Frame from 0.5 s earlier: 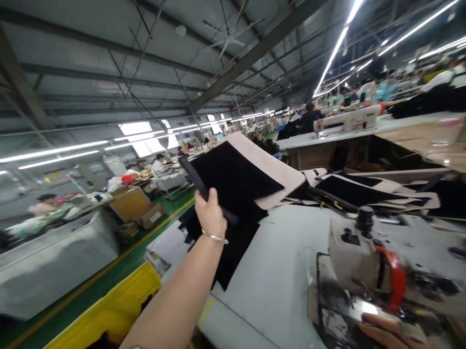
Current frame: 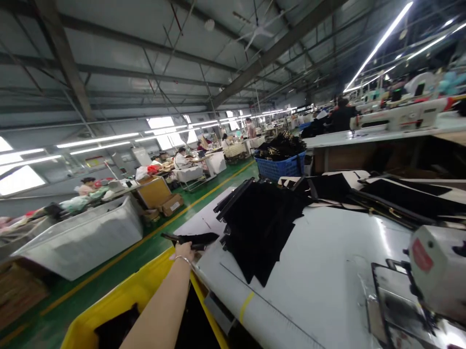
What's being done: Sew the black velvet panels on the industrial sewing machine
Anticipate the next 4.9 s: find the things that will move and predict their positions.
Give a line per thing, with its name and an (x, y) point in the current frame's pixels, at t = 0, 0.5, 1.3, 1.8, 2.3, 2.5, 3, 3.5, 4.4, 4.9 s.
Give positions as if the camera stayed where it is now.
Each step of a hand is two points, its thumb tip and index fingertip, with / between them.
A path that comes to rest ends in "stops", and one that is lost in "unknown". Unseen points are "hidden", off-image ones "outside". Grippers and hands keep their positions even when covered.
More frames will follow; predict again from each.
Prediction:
black velvet and beige panel assembly: (245, 196) (217, 219) (216, 231) stops
black velvet panel with zipper: (258, 225) (258, 225) (258, 225) (258, 225) (258, 225) (258, 225) (258, 225) (258, 225) (275, 209) outside

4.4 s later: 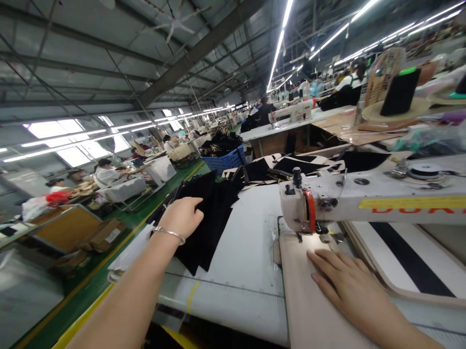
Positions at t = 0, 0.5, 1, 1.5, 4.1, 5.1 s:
beige rounded panel: (313, 296) (324, 304) (343, 322) (341, 321) (321, 264) (311, 239)
black velvet panel with zipper: (198, 202) (262, 301) (285, 306) (286, 305) (275, 252) (268, 213)
left hand: (200, 213)/(206, 202) (269, 239)/(266, 233) (296, 245)/(298, 246) (294, 241)/(297, 242) (312, 324)/(323, 320) (297, 250)/(303, 250)
right hand: (315, 279)/(308, 255) (316, 271)/(305, 253) (313, 272)/(305, 251) (310, 275)/(305, 249) (336, 323)/(321, 312) (312, 267)/(305, 249)

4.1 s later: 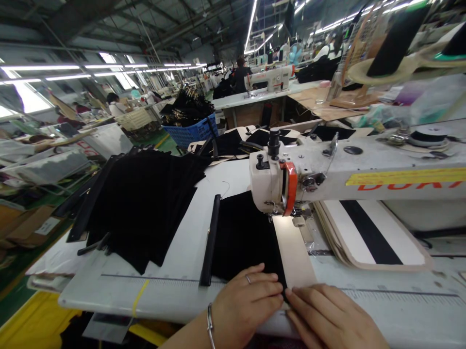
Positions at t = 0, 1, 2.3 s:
beige rounded panel: (293, 252) (282, 220) (276, 218)
black velvet panel with zipper: (242, 238) (237, 192) (238, 186)
left hand: (277, 312)/(287, 304) (266, 230)/(272, 229) (229, 184)/(224, 178)
right hand: (302, 310)/(287, 298) (280, 247)/(275, 229) (281, 246)/(273, 227)

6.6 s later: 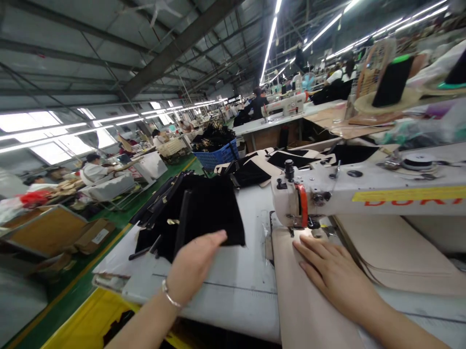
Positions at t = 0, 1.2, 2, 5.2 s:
beige rounded panel with black stripe: (309, 296) (330, 315) (337, 323) (318, 269)
black velvet panel with zipper: (210, 213) (268, 298) (281, 303) (267, 250)
left hand: (217, 252)/(228, 241) (283, 243)/(281, 241) (286, 236)/(286, 235) (308, 326)/(316, 314)
right hand: (305, 267)/(296, 246) (308, 263)/(297, 244) (304, 266)/(298, 243) (331, 324)/(314, 308)

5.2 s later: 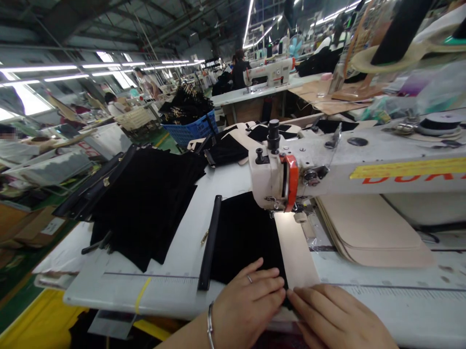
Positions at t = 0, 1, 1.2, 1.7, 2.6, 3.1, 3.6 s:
beige rounded panel with black stripe: (295, 252) (286, 223) (286, 222) (283, 217) (276, 213) (277, 213) (281, 216)
black velvet panel with zipper: (242, 238) (238, 201) (237, 200) (237, 194) (234, 186) stops
left hand: (282, 314)/(291, 299) (271, 245)/(278, 243) (271, 246)/(278, 242) (270, 236)/(276, 234) (267, 222)/(274, 222) (266, 221)/(274, 221) (263, 222)/(273, 223)
right hand: (306, 311)/(289, 295) (290, 260)/(281, 243) (290, 261)/(281, 242) (285, 252)/(277, 232) (282, 240)/(276, 222) stops

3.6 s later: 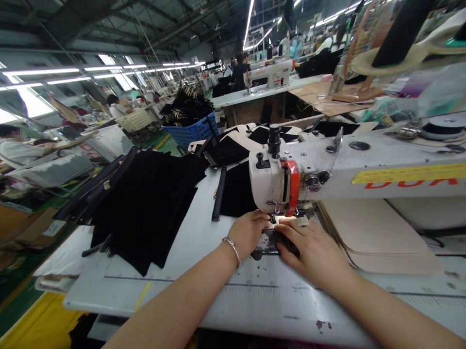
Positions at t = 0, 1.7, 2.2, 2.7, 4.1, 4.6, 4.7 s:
beige rounded panel with black stripe: (282, 220) (240, 134) stops
black velvet panel with zipper: (236, 191) (214, 133) (219, 142) stops
beige rounded panel: (373, 230) (373, 230) (373, 230) (373, 230) (290, 292) (288, 284) (287, 283)
left hand: (264, 225)/(274, 226) (219, 151)/(207, 144) (231, 158)/(228, 154) unknown

